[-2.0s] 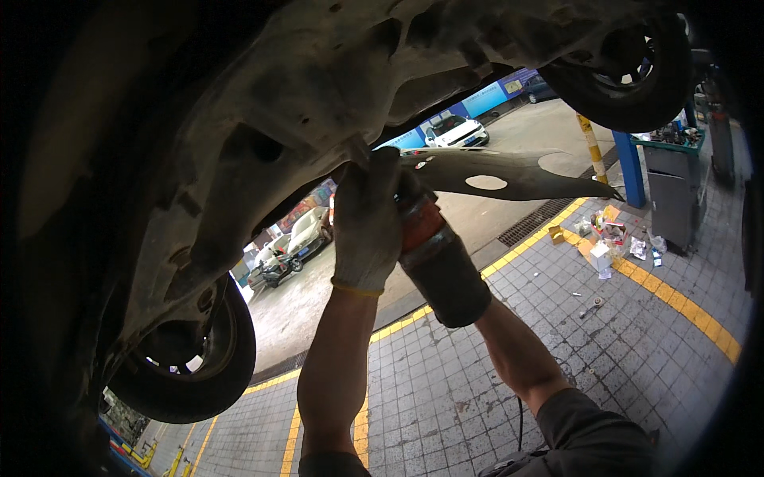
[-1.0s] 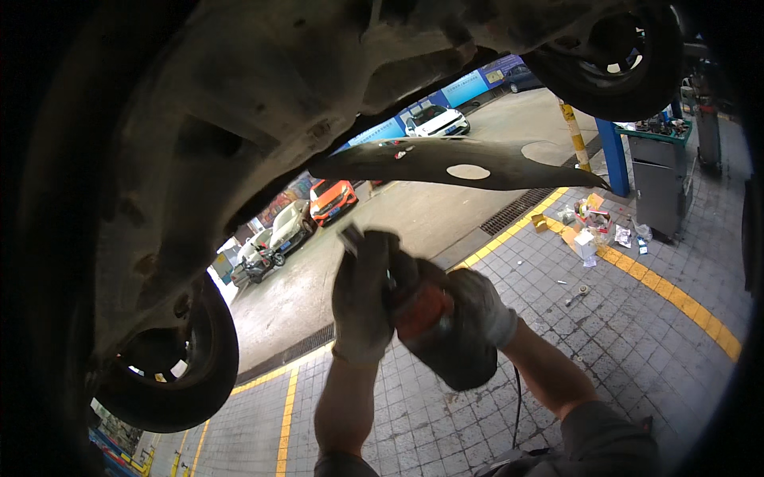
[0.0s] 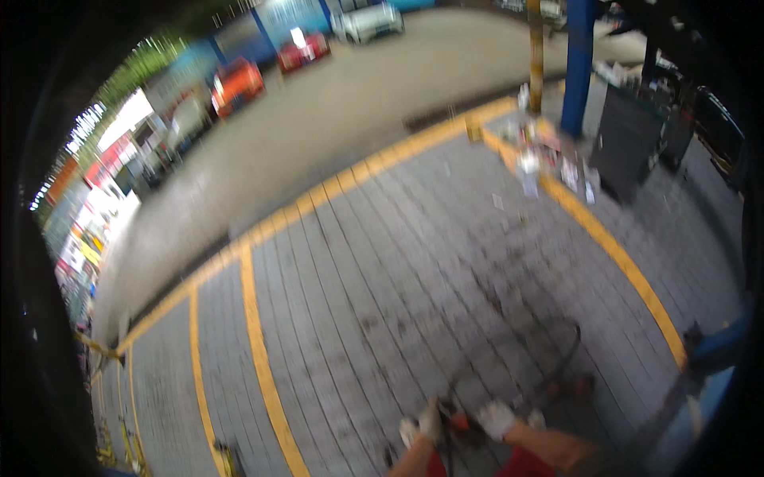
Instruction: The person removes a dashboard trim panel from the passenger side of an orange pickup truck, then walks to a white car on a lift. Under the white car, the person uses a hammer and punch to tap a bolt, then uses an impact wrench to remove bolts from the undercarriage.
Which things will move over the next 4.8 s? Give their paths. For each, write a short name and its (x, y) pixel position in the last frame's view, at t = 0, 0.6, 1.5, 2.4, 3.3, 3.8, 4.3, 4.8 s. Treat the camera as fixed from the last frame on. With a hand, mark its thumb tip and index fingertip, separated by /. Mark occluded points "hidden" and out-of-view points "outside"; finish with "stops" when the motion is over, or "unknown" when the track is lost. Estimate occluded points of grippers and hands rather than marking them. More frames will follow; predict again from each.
orange pneumatic impact wrench: (461, 425) (492, 411) (496, 400) stops
long steel bolt: hidden (445, 449) (449, 424) hidden (578, 401) outside outside outside
left hand: (444, 387)/(444, 389) (447, 456)/(444, 457) (449, 425)/(451, 427) (440, 405)/(442, 409) unknown
right hand: (481, 421)/(477, 415) (502, 408)/(498, 403) (458, 428)/(463, 419) (421, 415)/(436, 409) (544, 414)/(552, 391) outside/(484, 458) outside outside

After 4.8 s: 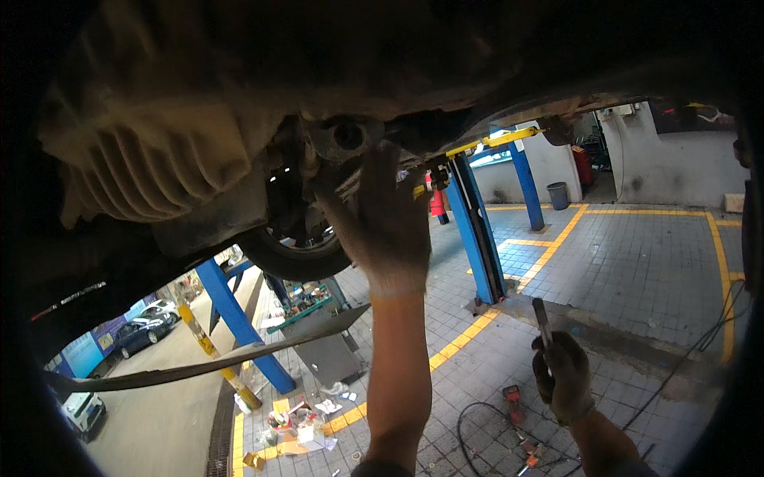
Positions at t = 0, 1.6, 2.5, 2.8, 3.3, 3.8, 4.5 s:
long steel bolt: (544, 328) hidden outside outside outside (570, 434) (551, 409)
long black-handled screwdriver: (546, 462) (546, 462) (546, 462) (554, 461) (548, 448) (471, 323) (250, 255)
left hand: (330, 206)/(382, 155) (467, 476)/(474, 472) outside (556, 466)/(555, 458) (557, 449)/(551, 443) (456, 323)/(428, 294) (239, 258)/(246, 233)
right hand: (550, 344)/(537, 351) outside/(476, 473) outside outside outside (570, 433)/(570, 437) (554, 408)/(553, 417)

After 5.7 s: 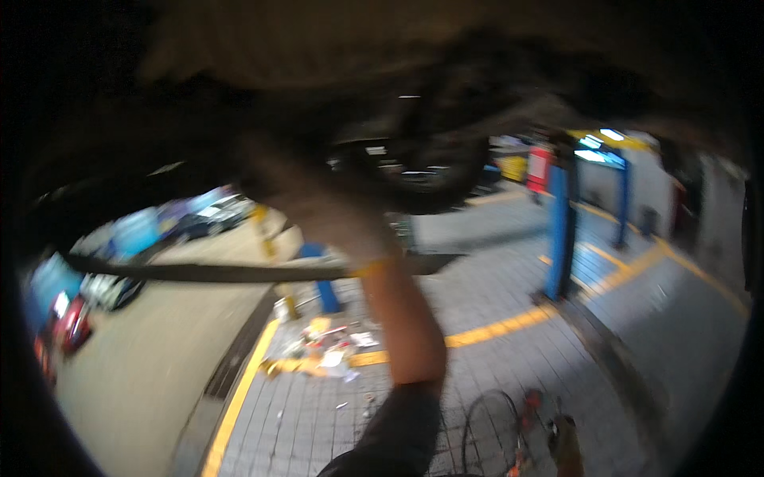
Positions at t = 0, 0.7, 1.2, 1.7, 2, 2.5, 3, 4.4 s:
long steel bolt: hidden (582, 318) (579, 320) (581, 317) (582, 311) (578, 320) (579, 322) (560, 321)
long black-handled screwdriver: hidden hidden (387, 113) hidden hidden hidden hidden (458, 101)
left hand: (303, 130)/(245, 121) (326, 93)/(279, 93) (272, 168)/(286, 122) (275, 64)/(251, 90) (261, 92)/(239, 109) (258, 80)/(239, 105) (292, 95)/(242, 106) (442, 136)/(434, 122)
right hand: (562, 409)/(556, 418) (577, 345)/(572, 346) (583, 325)/(581, 333) (582, 321)/(581, 328) (583, 318)/(581, 323) (581, 321)/(579, 329) (582, 326)/(575, 336) (565, 323)/(556, 332)

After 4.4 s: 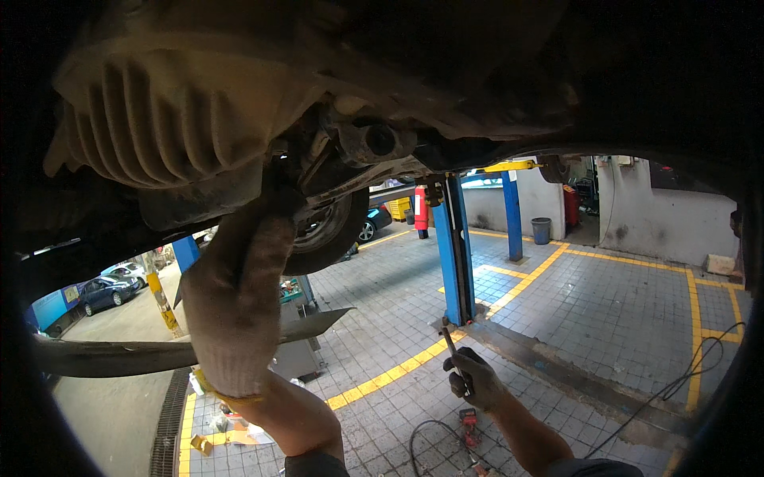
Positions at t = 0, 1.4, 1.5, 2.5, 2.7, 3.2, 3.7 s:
long steel bolt: (454, 353) (467, 286) (469, 290) (437, 286) (424, 330) (403, 364) (410, 400)
long black-handled screwdriver: (304, 176) (316, 245) (317, 250) (370, 298) (400, 315) (383, 362) (393, 394)
left hand: (273, 228)/(272, 210) (316, 272)/(317, 258) (318, 277)/(318, 262) (419, 316)/(415, 286) (426, 343)/(442, 330) (401, 373)/(419, 368) (408, 395)/(419, 397)
right hand: (459, 354)/(453, 363) (466, 302)/(468, 308) (466, 303)/(468, 307) (435, 312)/(437, 289) (438, 355)/(438, 330) (413, 376)/(415, 368) (420, 334)/(427, 310)

